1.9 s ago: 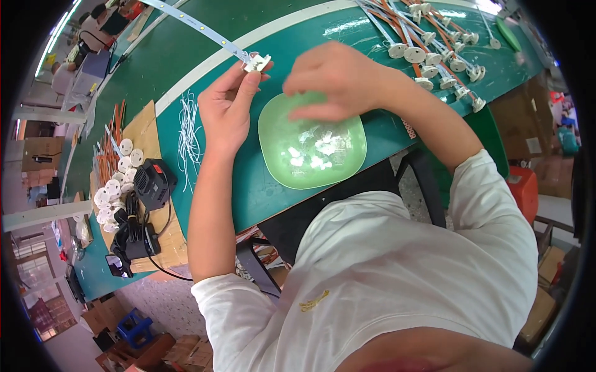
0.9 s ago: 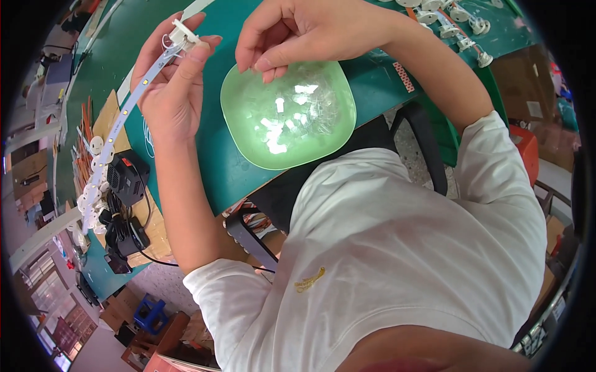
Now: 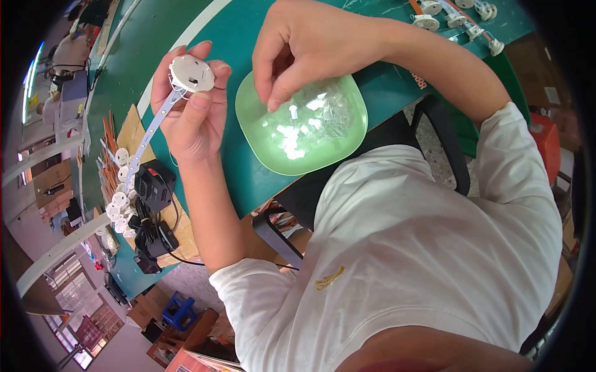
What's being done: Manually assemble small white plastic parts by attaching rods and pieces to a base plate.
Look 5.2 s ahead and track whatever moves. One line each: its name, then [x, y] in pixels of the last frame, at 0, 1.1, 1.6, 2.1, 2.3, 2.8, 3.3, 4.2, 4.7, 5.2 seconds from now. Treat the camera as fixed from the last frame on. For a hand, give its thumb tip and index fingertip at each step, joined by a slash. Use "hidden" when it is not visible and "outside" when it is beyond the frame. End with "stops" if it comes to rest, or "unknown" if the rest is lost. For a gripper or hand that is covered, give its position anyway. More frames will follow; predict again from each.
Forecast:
LED strip with round white base: [170, 102] [179, 101] [183, 103] [184, 104] [179, 105] [179, 104] [177, 105] [86, 120] [106, 171] hidden
left hand: [193, 101]/[172, 48] [211, 94]/[205, 40] [230, 97]/[217, 47] [252, 97]/[236, 49] [247, 90]/[227, 47] [245, 83]/[223, 43] [194, 111]/[182, 48] [139, 76]/[142, 66] [110, 170]/[102, 179] [169, 49]/[173, 46]
right hand: [280, 102]/[274, 98] [258, 24]/[252, 19] [252, 44]/[237, 42] [239, 40]/[241, 37] [240, 36]/[242, 33] [248, 29]/[247, 28] [261, 43]/[251, 39] [251, 34]/[241, 10] [248, 40]/[247, 28] [289, 4]/[278, 2]

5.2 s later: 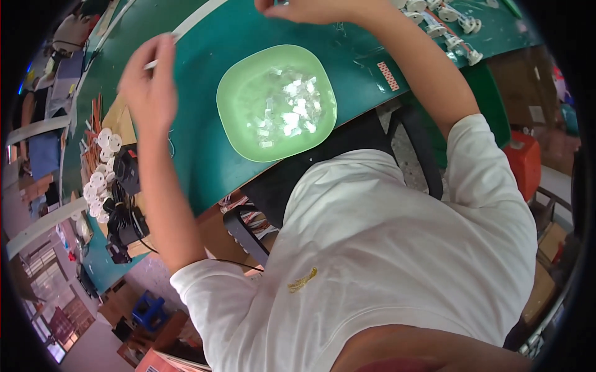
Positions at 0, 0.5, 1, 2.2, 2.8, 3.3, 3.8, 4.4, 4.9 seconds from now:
LED strip with round white base: hidden hidden outside [173, 41] [179, 40] [147, 51] [149, 51] [153, 49] [157, 47]
green plastic bowl: [277, 103] [277, 103] [277, 103] [277, 103] [277, 103] [278, 108] [261, 120] stops
left hand: [166, 39]/[170, 37] [215, 37]/[223, 44] [233, 42]/[228, 37] [209, 76]/[219, 35] [200, 78]/[217, 33] [187, 45]/[188, 31] [180, 46]/[187, 37] unknown
right hand: [277, 9]/[268, 6] outside outside [242, 61]/[218, 62] [241, 60]/[220, 57] [285, 55]/[288, 45] [279, 48]/[263, 48] [287, 40]/[273, 40] [274, 40]/[267, 41]

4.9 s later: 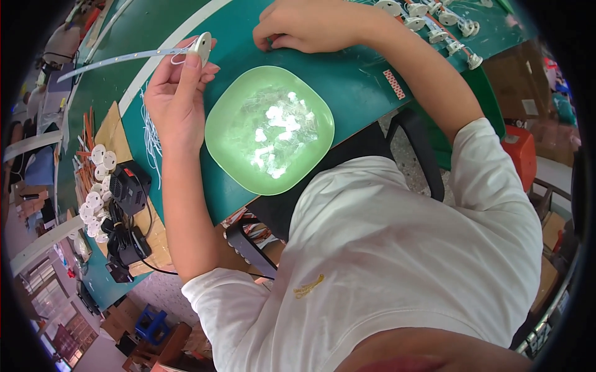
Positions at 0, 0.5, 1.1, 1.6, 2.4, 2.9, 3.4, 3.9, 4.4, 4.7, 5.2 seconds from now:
LED strip with round white base: [154, 53] [166, 101] [168, 101] [166, 108] [84, 108] hidden hidden hidden hidden hidden hidden
LED strip with round white base: hidden hidden hidden hidden hidden hidden outside [249, 26] [179, 32] [188, 32] [181, 34]
left hand: [193, 56]/[197, 40] [212, 99]/[176, 47] [215, 96]/[184, 53] [217, 94]/[185, 61] [92, 98]/[100, 97] [93, 124]/[78, 137] [193, 45]/[202, 44] [234, 45]/[230, 47] [187, 55]/[203, 38] [209, 62]/[212, 44] [208, 67]/[206, 48]
right hand: [280, 46]/[272, 47] [240, 64]/[236, 58] [247, 62]/[241, 58] [236, 67]/[232, 62] [240, 33]/[241, 24] [234, 35]/[233, 23] outside [236, 19]/[266, 16] [192, 30]/[198, 31] [234, 49]/[224, 37] [236, 44]/[226, 39]

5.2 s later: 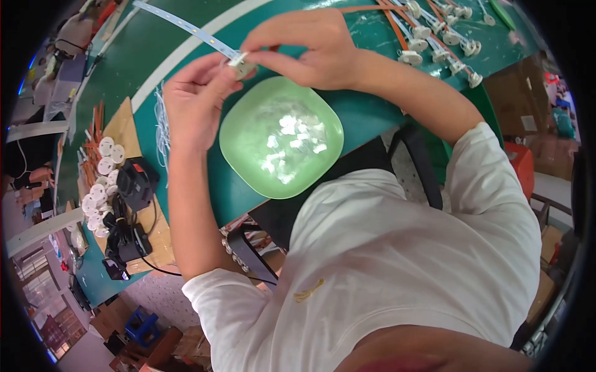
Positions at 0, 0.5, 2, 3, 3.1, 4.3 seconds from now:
LED strip with round white base: [207, 38] [159, 68] [183, 87] [185, 86] [186, 87] [79, 168]
left hand: [229, 73]/[228, 55] [212, 61]/[213, 43] [212, 91]/[200, 51] [225, 87]/[210, 52] [225, 87]/[210, 53] [82, 163]/[74, 171]
right hand: [259, 54]/[251, 49] [315, 62]/[297, 61] [266, 70]/[266, 62] [266, 62]/[260, 58] [265, 63]/[258, 58] [257, 50]/[248, 17]

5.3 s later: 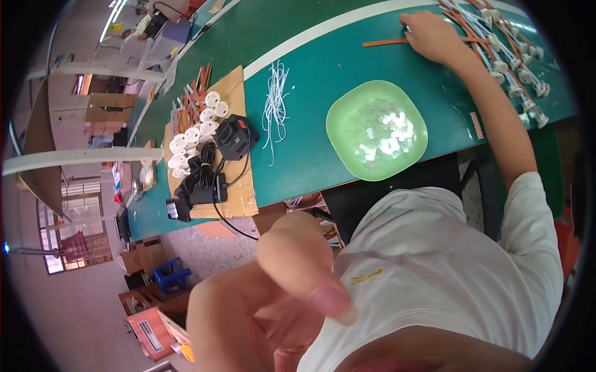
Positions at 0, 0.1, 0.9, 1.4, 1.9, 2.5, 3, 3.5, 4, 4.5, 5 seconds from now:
LED strip with round white base: hidden hidden hidden hidden hidden [410, 22] [390, 20] [320, 29] [334, 21] [325, 28] [328, 27]
left hand: outside/[288, 370] outside outside outside outside [306, 36]/[295, 60] [367, 66]/[356, 46] [338, 50]/[335, 35] [340, 58]/[349, 38] [337, 61]/[346, 44] [343, 68]/[353, 50]
right hand: [411, 31]/[408, 23] [407, 31]/[403, 23] [405, 30]/[399, 22] [405, 30]/[399, 22] [405, 30]/[400, 22] [428, 28]/[419, 21] outside [367, 35]/[361, 7] [365, 58]/[355, 45] [366, 64]/[355, 52] [373, 66]/[366, 53]

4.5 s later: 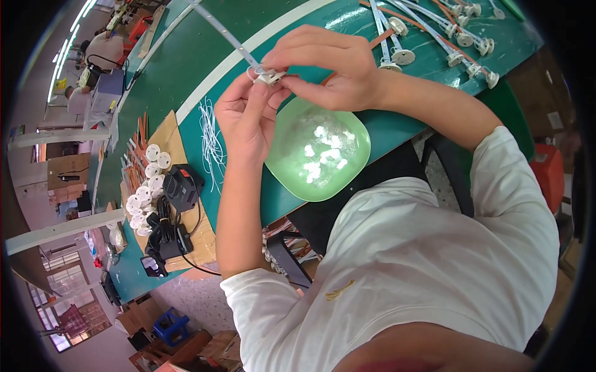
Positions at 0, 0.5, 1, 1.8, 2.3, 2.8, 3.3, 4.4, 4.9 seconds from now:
LED strip with round white base: [242, 51] [245, 50] [249, 53] [199, 75] [208, 74] [211, 69] [213, 68] [217, 96] [215, 100]
left hand: [261, 83]/[269, 62] [268, 89]/[277, 66] [257, 84]/[277, 71] [247, 76]/[244, 65] [250, 76]/[248, 64] [254, 80]/[252, 66] [258, 82]/[254, 67] [262, 89]/[238, 64] [269, 93]/[244, 70]
right hand: [291, 78]/[275, 70] [299, 78]/[287, 68] [293, 73]/[281, 67] [329, 156]/[318, 141] [301, 136]/[301, 135] [310, 142]/[299, 136] [302, 131]/[298, 123] [287, 76]/[282, 70] [287, 86]/[277, 81]

